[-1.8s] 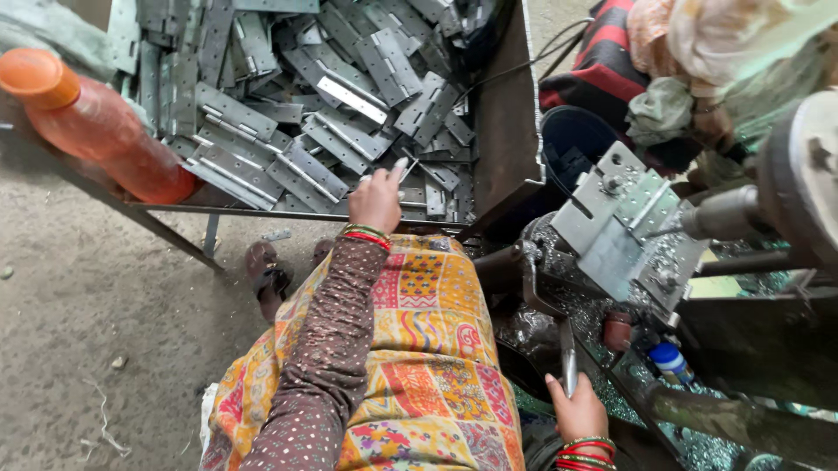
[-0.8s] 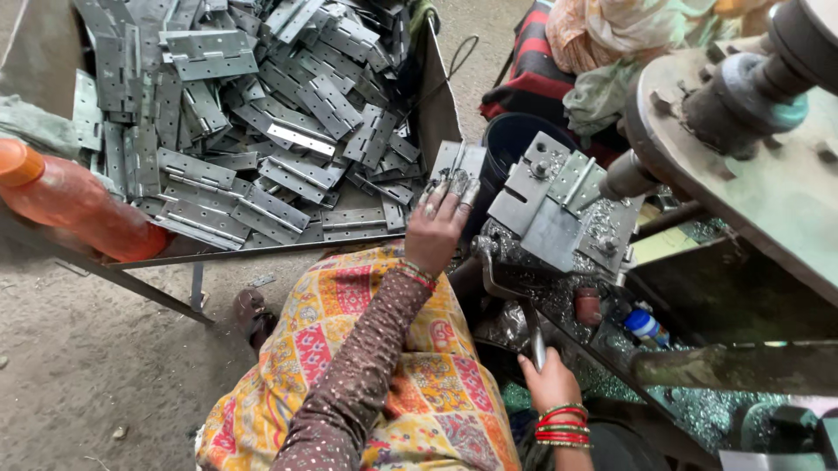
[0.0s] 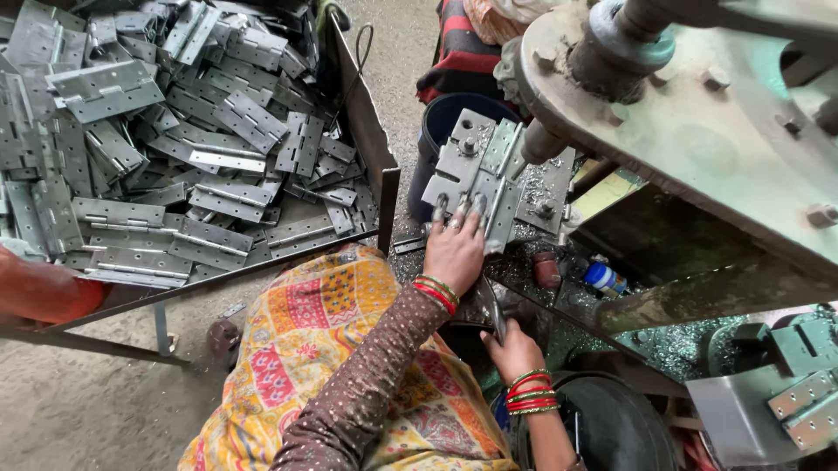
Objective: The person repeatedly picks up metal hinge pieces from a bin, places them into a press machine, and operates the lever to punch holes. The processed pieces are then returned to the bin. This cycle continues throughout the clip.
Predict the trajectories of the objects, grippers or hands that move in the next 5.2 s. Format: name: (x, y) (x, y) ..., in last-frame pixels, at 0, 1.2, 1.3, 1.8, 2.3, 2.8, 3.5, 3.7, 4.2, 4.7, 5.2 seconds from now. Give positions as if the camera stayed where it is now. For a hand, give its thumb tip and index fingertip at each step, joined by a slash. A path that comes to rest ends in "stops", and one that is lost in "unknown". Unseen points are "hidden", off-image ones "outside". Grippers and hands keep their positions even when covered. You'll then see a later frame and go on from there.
metal press lever: (496, 318) (486, 316) (494, 322) (482, 324) (481, 319) (491, 315) (483, 326) (480, 325) (478, 321) (499, 301) (504, 311)
steel hinge: (504, 148) (504, 135) (508, 144) (512, 136) (510, 125) hidden hidden hidden hidden hidden hidden
steel hinge: (490, 212) (490, 194) (495, 201) (499, 192) (498, 175) (497, 172) (501, 159) (506, 160) (513, 142) (499, 199) (512, 186)
left hand: (476, 239)/(477, 221) (482, 225)/(477, 218) (486, 226)/(477, 221) (485, 229)/(480, 224) (483, 200)/(477, 195) (486, 205)/(479, 199) (493, 195)/(489, 194) (490, 204)/(486, 202) (497, 182)/(490, 178) (489, 239)/(487, 218) (523, 208)/(517, 203)
right hand: (484, 334)/(507, 334) (475, 331)/(492, 329) (482, 333)/(501, 332) (470, 336)/(486, 334) (467, 332)/(479, 333) (479, 330)/(496, 332) (472, 337)/(487, 339) (467, 339)/(484, 334) (471, 332)/(486, 335) (506, 315)/(525, 308) (502, 321)/(518, 314)

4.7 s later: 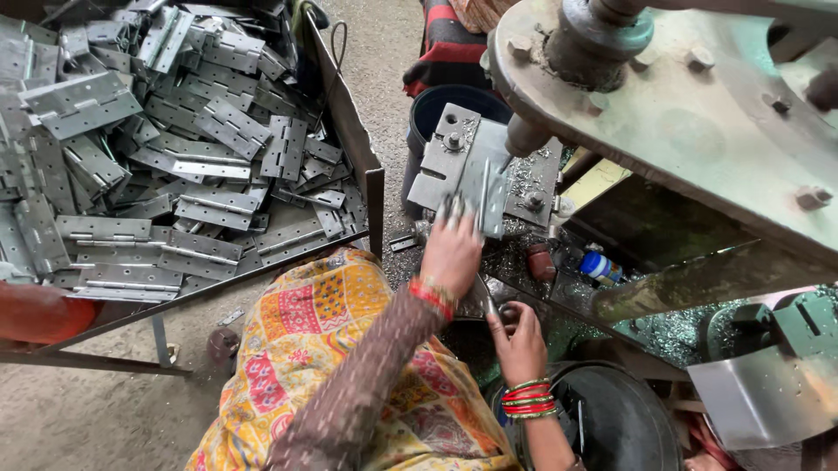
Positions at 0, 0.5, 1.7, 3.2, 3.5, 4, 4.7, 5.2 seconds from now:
metal press lever: (488, 301) (493, 311) (477, 325) (490, 324) (484, 325) (524, 319) (543, 322) (531, 321)
steel hinge: (482, 199) (490, 185) (482, 195) (492, 149) (505, 144) (493, 145) stops
steel hinge: (284, 147) (284, 147) (284, 147) (284, 147) (284, 147) (284, 147) (295, 141) (303, 176)
left hand: (474, 240)/(471, 218) (503, 208)/(497, 203) (478, 223)/(473, 206) (478, 189)/(475, 185) (486, 196)/(485, 188) (319, 182)/(293, 165) (301, 161)/(257, 157) (300, 190)/(283, 191)
right hand: (495, 316)/(515, 308) (491, 321)/(508, 313) (470, 337)/(488, 328) (477, 341)/(494, 343) (470, 336)/(486, 335) (510, 332)/(525, 332) (524, 337)/(535, 337) (514, 342)/(524, 343)

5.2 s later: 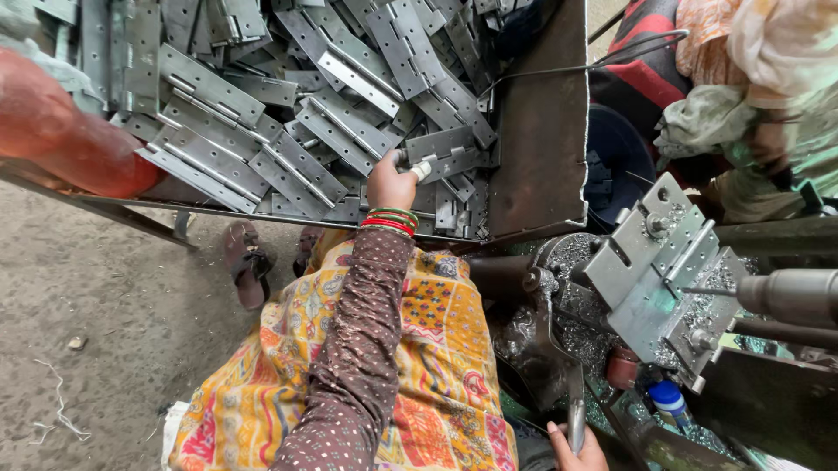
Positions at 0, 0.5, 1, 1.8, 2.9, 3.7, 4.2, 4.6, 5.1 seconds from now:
metal press lever: (576, 416) (567, 409) (555, 403) (543, 403) (519, 394) (550, 399) (529, 396) (519, 382) (572, 410)
steel hinge: (443, 153) (449, 157) (568, 259) (658, 321) (662, 301) (693, 266) (697, 262) (702, 255) (658, 342)
left hand: (428, 164)/(407, 152) (418, 171)/(422, 150) (504, 270)/(516, 263) (615, 340)/(621, 316) (622, 321)/(623, 303) (644, 287)/(632, 284) (649, 281)/(640, 275) (645, 282)/(636, 275) (608, 370)/(617, 351)
right hand: (549, 426)/(556, 431) (542, 419)/(548, 423) (534, 413)/(547, 422) (524, 413)/(537, 418) (503, 402)/(515, 406) (528, 415)/(546, 424) (515, 406)/(523, 411) (506, 393)/(515, 395) (569, 426)/(589, 423)

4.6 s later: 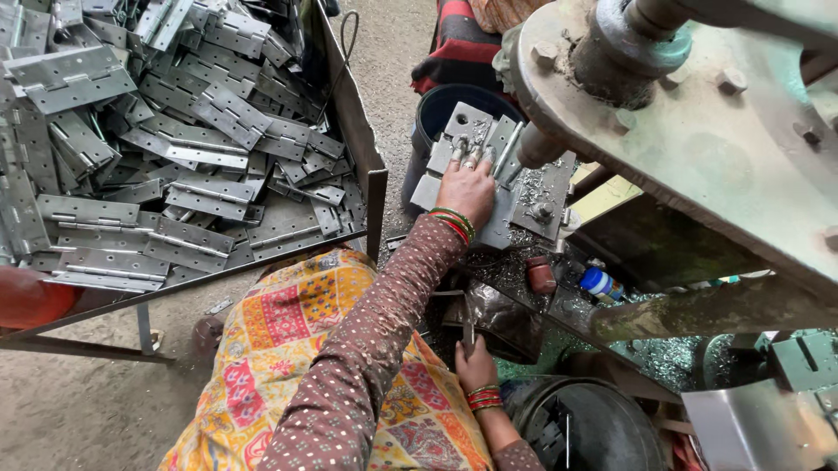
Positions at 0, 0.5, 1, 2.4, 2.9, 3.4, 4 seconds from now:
metal press lever: (469, 331) (490, 321) (493, 324) (484, 333) (474, 335) stops
steel hinge: (504, 149) (488, 222) (468, 196) (487, 203) (491, 188) (497, 168) (506, 150)
left hand: (484, 192)/(480, 191) (476, 267)/(476, 250) (518, 210)/(506, 208) (478, 230)/(472, 221) (476, 226)/(473, 217) (483, 211)/(479, 204) (492, 194)/(490, 187)
right hand: (460, 345)/(472, 344) (491, 334)/(510, 325) (492, 338)/(510, 327) (474, 346)/(493, 340) (464, 348)/(481, 346) (457, 348)/(471, 349) (467, 346)/(482, 347)

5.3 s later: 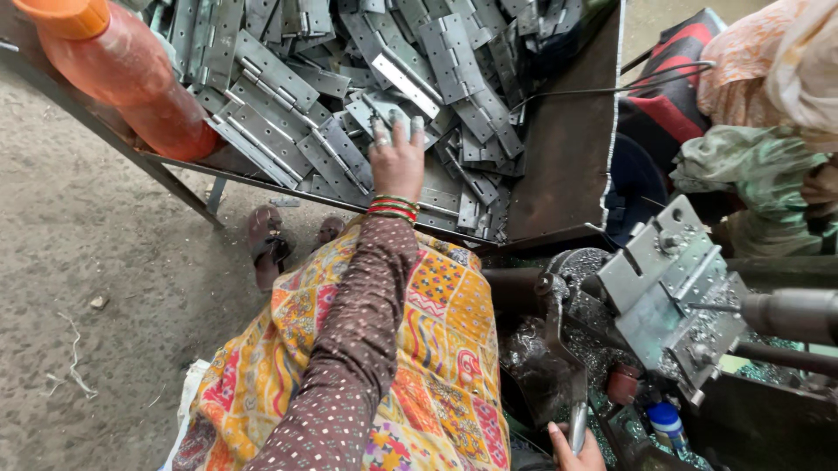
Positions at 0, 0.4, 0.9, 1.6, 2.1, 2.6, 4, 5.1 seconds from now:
metal press lever: (577, 419) (577, 413) (566, 417) (564, 411) (552, 405) (532, 404) (557, 404) (540, 407)
steel hinge: (388, 120) (391, 132) (697, 418) (708, 392) (696, 358) (698, 358) (742, 314) (746, 300)
left hand: (408, 144)/(414, 120) (388, 152)/(393, 142) (612, 370)/(641, 368) (634, 374)/(659, 358) (625, 345)/(629, 331) (630, 344)/(631, 332) (655, 327)/(650, 317) (672, 302)/(660, 294)
right hand: (550, 425)/(557, 427) (552, 420)/(557, 425) (548, 422)/(560, 429) (543, 421)/(567, 426) (535, 417)/(553, 431) (521, 411)/(537, 417) (531, 417)/(549, 429) (525, 411)/(542, 416)

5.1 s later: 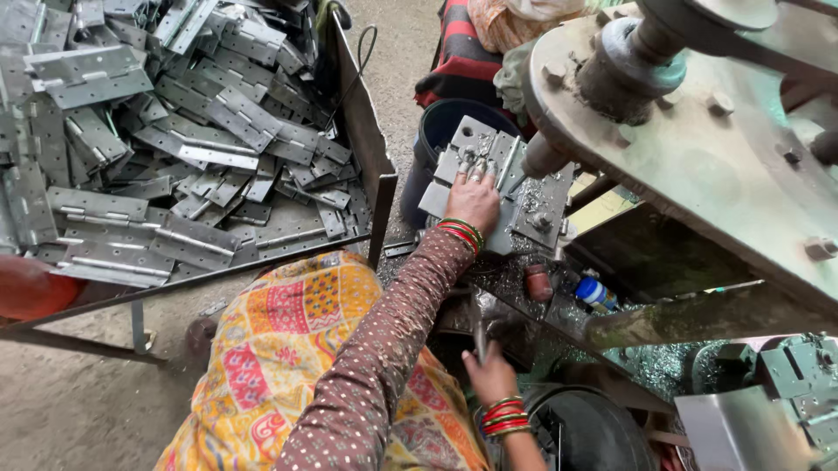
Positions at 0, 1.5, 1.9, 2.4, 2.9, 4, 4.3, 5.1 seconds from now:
metal press lever: (481, 338) (490, 326) (471, 334) (463, 334) (483, 335) (485, 342) (511, 323) (521, 322)
steel hinge: (504, 160) (494, 204) (493, 204) (485, 185) (500, 176) (508, 158) stops
steel hinge: (220, 150) (220, 150) (220, 150) (220, 150) (220, 150) (220, 150) (220, 150) (210, 179)
left hand: (492, 194)/(485, 193) (491, 235)/(486, 215) (482, 238)/(476, 222) (483, 217)/(473, 204) (490, 213)/(486, 208) (471, 231)/(472, 218) (315, 197)/(311, 172) (216, 191)/(224, 185)
right hand: (469, 349)/(488, 344) (479, 341)/(503, 325) (455, 348)/(472, 344) (454, 344)/(470, 341) (472, 349)/(493, 346) (467, 353)/(483, 347) (489, 329)/(510, 328) (494, 323)/(514, 322)

